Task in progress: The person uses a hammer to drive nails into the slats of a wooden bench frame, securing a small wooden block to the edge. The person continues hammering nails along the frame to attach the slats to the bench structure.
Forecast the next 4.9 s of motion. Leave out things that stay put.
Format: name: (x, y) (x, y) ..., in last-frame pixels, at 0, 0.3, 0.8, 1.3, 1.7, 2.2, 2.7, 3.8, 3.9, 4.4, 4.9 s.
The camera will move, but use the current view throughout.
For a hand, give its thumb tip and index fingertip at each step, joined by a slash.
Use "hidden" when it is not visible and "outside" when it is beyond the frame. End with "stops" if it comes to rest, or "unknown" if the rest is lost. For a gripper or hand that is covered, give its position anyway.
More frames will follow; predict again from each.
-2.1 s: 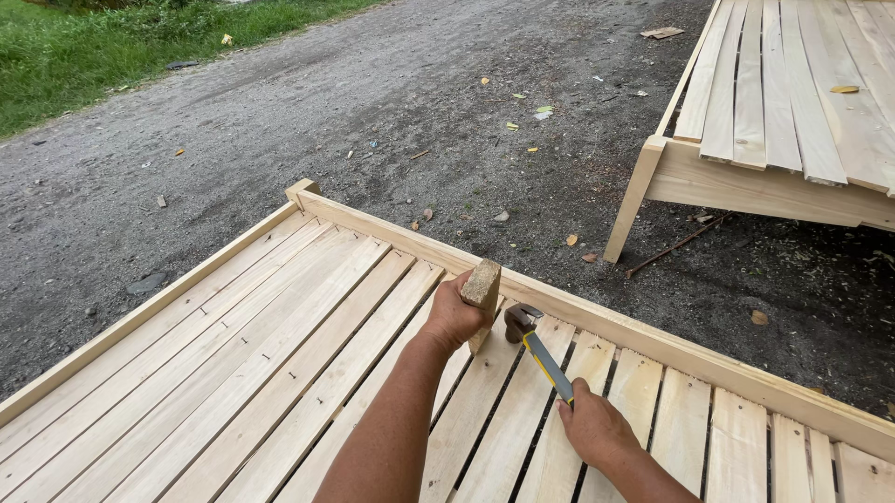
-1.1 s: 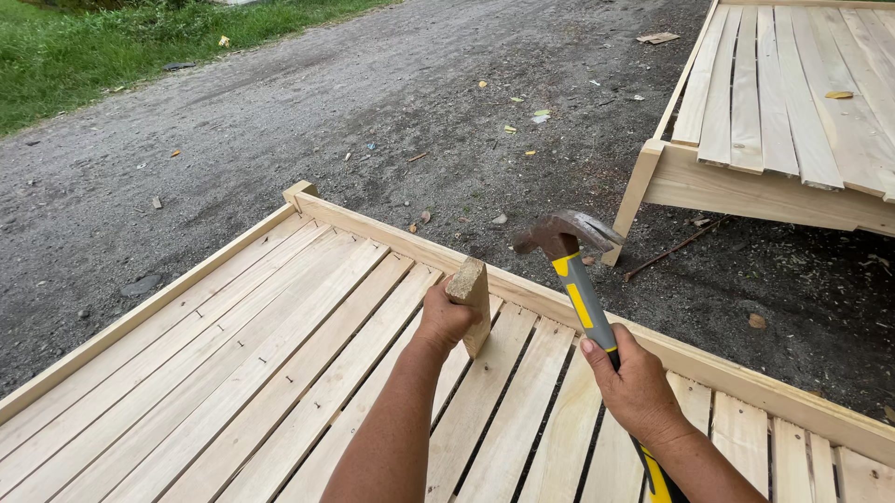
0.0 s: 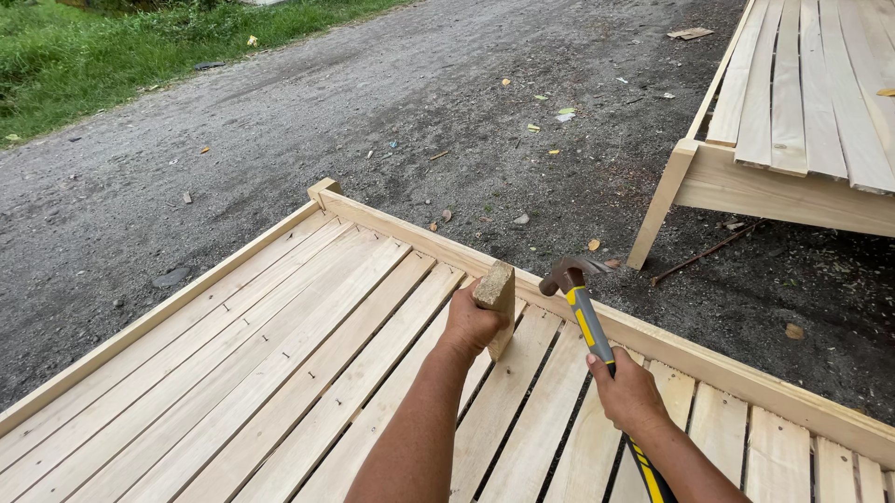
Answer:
claw hammer with yellow and grey handle: (597, 345) (590, 363) (596, 326) (604, 314) (587, 356) (589, 359) (582, 375) (561, 300) (561, 301) (563, 301) (565, 346)
small wooden block: (496, 305) (494, 305) (496, 305) (496, 304) (500, 304) (515, 300) (505, 308) (479, 314) stops
left hand: (506, 323)/(502, 285) (504, 324)/(502, 284) (508, 322)/(505, 285) (506, 322)/(503, 282) (512, 322)/(506, 284) (523, 323)/(521, 281) (520, 316)/(513, 285) (489, 329)/(481, 302) stops
right hand: (588, 354)/(602, 372) (583, 366)/(600, 378) (586, 346)/(600, 352) (591, 326)/(604, 333) (583, 369)/(597, 382) (585, 375)/(602, 385) (581, 391)/(600, 403) (552, 319)/(569, 327) (551, 318)/(567, 326) (553, 316)/(568, 323) (557, 354)/(574, 364)

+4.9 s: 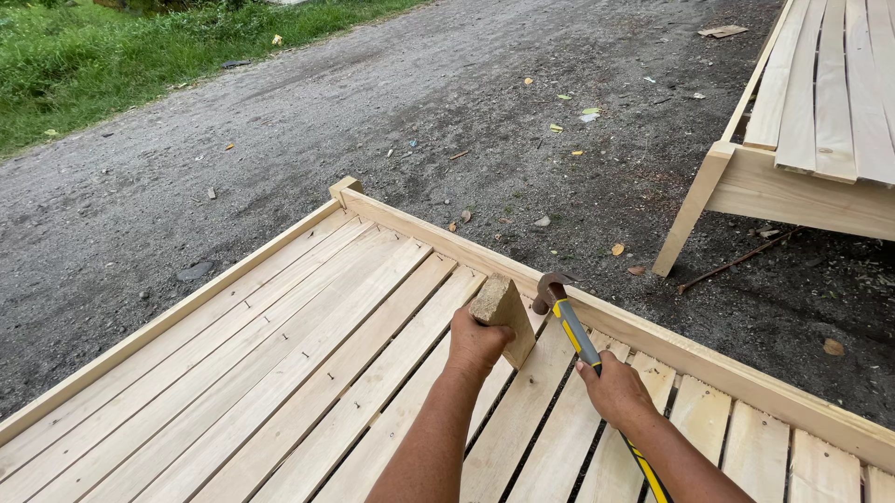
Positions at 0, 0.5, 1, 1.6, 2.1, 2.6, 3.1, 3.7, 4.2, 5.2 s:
claw hammer with yellow and grey handle: (587, 354) (568, 352) (596, 419) (595, 401) (573, 349) (580, 320) (574, 310) (574, 380) stops
small wooden block: (503, 317) (505, 318) (501, 315) (507, 332) (512, 336) (513, 334) (514, 335) (501, 331) (517, 326) (458, 318)
left hand: (514, 335)/(501, 305) (514, 335)/(505, 307) (513, 321)/(485, 280) (494, 291)/(493, 301) (495, 292)/(499, 305) (496, 289)/(498, 302) (495, 290)/(498, 306) (499, 319)/(488, 296) (539, 336)/(518, 335) (456, 326)/(450, 316)
right hand: (579, 362)/(596, 373) (565, 366)/(583, 371) (597, 464)/(612, 440) (593, 443)/(611, 442) (580, 380)/(597, 378) (578, 357)/(596, 360) (575, 346)/(593, 354) (577, 417)/(595, 425) (570, 416)/(589, 429) (579, 419)/(595, 433)

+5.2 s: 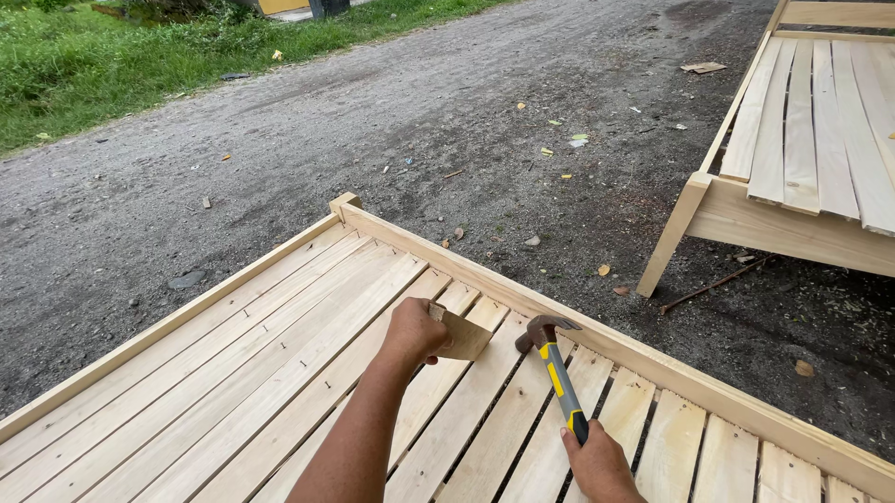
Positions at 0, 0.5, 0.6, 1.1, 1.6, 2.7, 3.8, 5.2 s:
claw hammer with yellow and grey handle: (566, 395) (559, 385) (549, 357) (559, 333) (538, 353) (575, 374) (572, 367) (546, 317)
small wooden block: (452, 331) (460, 329) (464, 330) (469, 327) (467, 330) (442, 332) (444, 389) (446, 387)
left hand: (449, 339)/(443, 329) (454, 330)/(453, 325) (457, 332)/(458, 330) (468, 325)/(468, 321) (464, 326)/(463, 325) (430, 338)/(427, 313) (527, 403)/(487, 357) (530, 402)/(490, 353)
right hand: (566, 433)/(581, 447) (559, 417)/(578, 435) (549, 391)/(569, 403) (555, 362)/(577, 371) (544, 382)/(563, 387) (582, 406)/(602, 412) (576, 403)/(597, 412) (552, 349)/(574, 358)

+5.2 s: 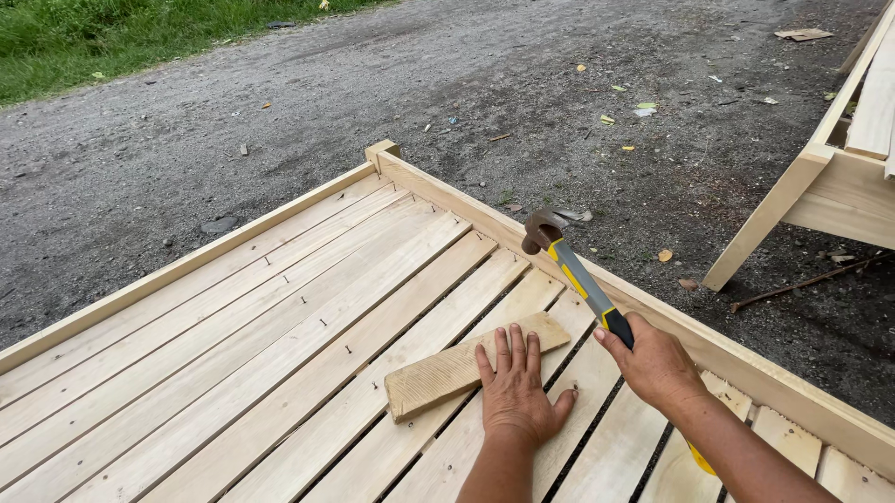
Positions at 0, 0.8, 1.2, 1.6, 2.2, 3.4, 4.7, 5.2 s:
claw hammer with yellow and grey handle: (598, 300) (607, 327) (605, 308) (602, 342) (574, 371) (517, 331) (560, 361) (560, 367)
small wooden block: (477, 365) (477, 365) (477, 365) (478, 363) (436, 432) (435, 448) (362, 382) (278, 419)
left hand: (572, 393)/(529, 334) (573, 393)/(530, 335) (574, 392)/(529, 333) (543, 371)/(516, 327) (488, 420)/(468, 380) (403, 402)/(366, 390) (393, 379)/(349, 341) (417, 403)/(371, 385)
right hand: (603, 337)/(627, 350) (601, 355)/(627, 372) (598, 343)/(621, 359) (593, 369)/(619, 382) (565, 404)/(588, 425) (514, 371)/(536, 389) (554, 397)/(578, 415) (556, 403)/(580, 422)

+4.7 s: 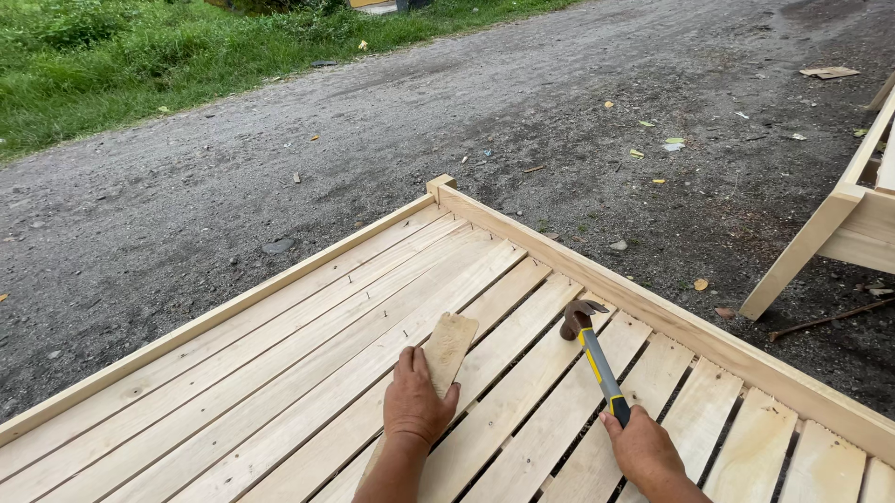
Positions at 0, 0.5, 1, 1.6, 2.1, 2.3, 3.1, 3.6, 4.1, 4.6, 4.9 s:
claw hammer with yellow and grey handle: (606, 380) (606, 385) (606, 384) (589, 394) (566, 407) (563, 408) (482, 405) (483, 402) (488, 316) (476, 333) (484, 344)
small wooden block: (425, 391) (352, 421) (352, 421) (357, 415) (375, 419) (367, 421) (385, 380) (400, 358) (402, 337) (411, 334) (415, 334)
left hand: (453, 389)/(413, 353) (475, 413)/(431, 395) (475, 412)/(432, 402) (376, 427)/(337, 430) (363, 427)/(373, 409) (360, 419)/(374, 406) (410, 394)/(407, 374) (399, 348)/(403, 332) (387, 317)/(378, 293) (412, 312)/(383, 286) (416, 314)/(388, 285)
right hand: (602, 413)/(624, 432) (603, 419)/(626, 438) (603, 425)/(622, 444) (590, 436)/(611, 453) (563, 446)/(585, 467) (559, 447)/(581, 469) (481, 431)/(502, 457) (483, 427)/(502, 455) (483, 352)/(508, 370) (480, 371)/(512, 386) (480, 378)/(506, 393)

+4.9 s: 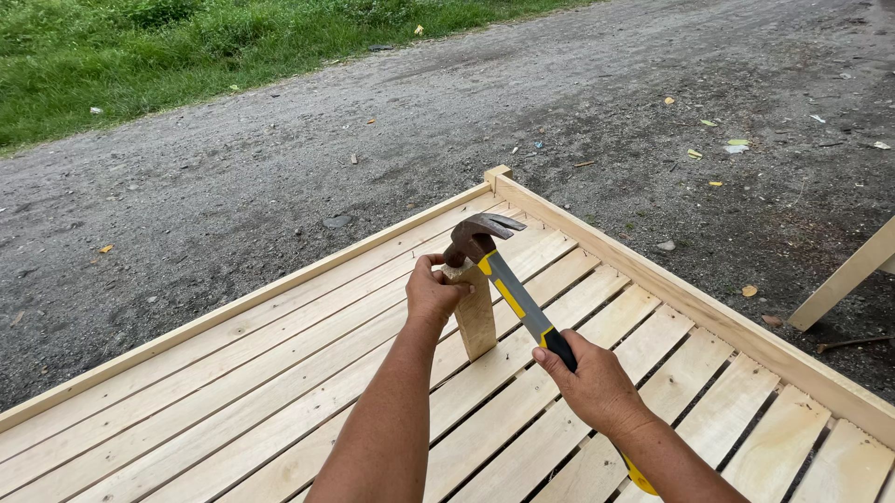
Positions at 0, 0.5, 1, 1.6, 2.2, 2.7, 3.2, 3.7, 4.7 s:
claw hammer with yellow and grey handle: (536, 320) (556, 334) (556, 326) (553, 316) (549, 327) (554, 323) (567, 347) (576, 353) (570, 382)
small wooden block: (471, 307) (457, 316) (475, 318) (476, 318) (477, 321) (480, 322) (483, 322) (482, 322) (496, 318)
left hand: (471, 291)/(448, 263) (455, 297)/(442, 274) (486, 302)/(473, 281) (485, 308)/(476, 287) (482, 321)/(476, 302) (494, 335)/(473, 308) (489, 323)/(478, 313) (494, 313)/(479, 297) (501, 320)/(497, 312)
right hand: (531, 349)/(552, 365) (551, 357)/(570, 388) (551, 353)/(570, 373) (548, 351)/(565, 373) (541, 361)/(561, 379) (546, 351)/(560, 378) (562, 381)/(579, 401) (571, 380)/(588, 399) (569, 421)/(585, 433)

